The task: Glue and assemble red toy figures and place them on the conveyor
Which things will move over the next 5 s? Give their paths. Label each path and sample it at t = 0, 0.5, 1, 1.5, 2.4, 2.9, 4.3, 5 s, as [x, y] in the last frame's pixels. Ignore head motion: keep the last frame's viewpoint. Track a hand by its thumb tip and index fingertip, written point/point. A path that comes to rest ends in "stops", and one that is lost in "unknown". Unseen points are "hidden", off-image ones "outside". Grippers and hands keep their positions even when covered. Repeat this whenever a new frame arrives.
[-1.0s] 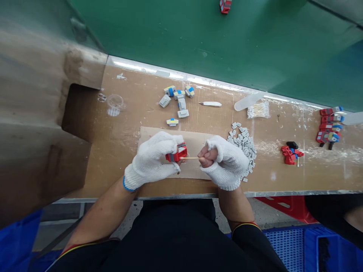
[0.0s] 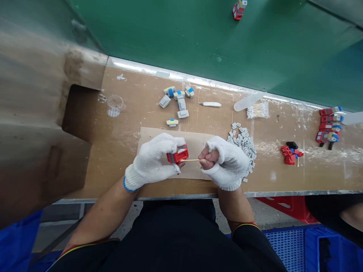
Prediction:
right hand: [187, 156]/[200, 170] [194, 152]/[206, 166] [183, 159]/[198, 169] [188, 156]/[203, 169] stops

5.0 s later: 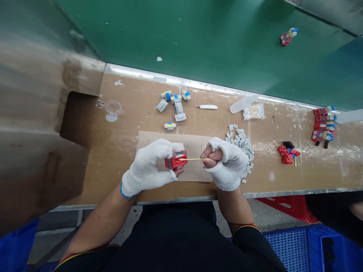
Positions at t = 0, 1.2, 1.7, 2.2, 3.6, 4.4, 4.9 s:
wooden cotton swab: [192, 159] [191, 161] [194, 160] [197, 166] [193, 156] [191, 154] [194, 156]
right hand: [194, 158]/[203, 167] [192, 157]/[202, 167] [201, 157]/[208, 166] [195, 166]/[210, 172] [193, 158]/[205, 166] [189, 156]/[203, 167] [195, 153]/[206, 166]

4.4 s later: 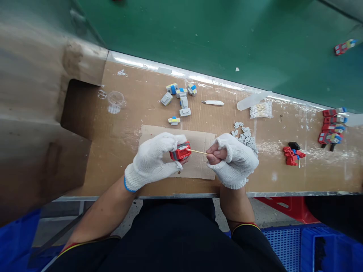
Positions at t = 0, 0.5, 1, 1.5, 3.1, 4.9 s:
red toy figure body: [180, 152] [180, 152] [164, 138] [155, 133] [181, 179] [154, 133]
wooden cotton swab: [197, 151] [200, 153] [195, 157] [188, 163] hidden [181, 168]
left hand: [185, 160]/[186, 151] [185, 157]/[182, 155] [175, 148]/[155, 140] [163, 142]/[157, 128] [197, 183]/[174, 182] [164, 146]/[149, 131]
right hand: [195, 153]/[208, 164] [202, 150]/[212, 164] [199, 159]/[209, 168] [188, 168]/[192, 166] [178, 196]/[188, 183] unknown

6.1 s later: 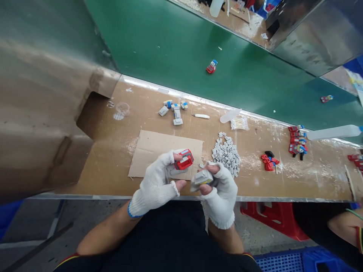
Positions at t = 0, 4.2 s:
red toy figure body: [184, 159] [185, 192]
grey, yellow and blue toy part: [202, 178] [184, 205]
left hand: [187, 183]/[181, 159] [165, 215]/[180, 184]
right hand: [199, 182]/[204, 169] [206, 202]/[187, 192]

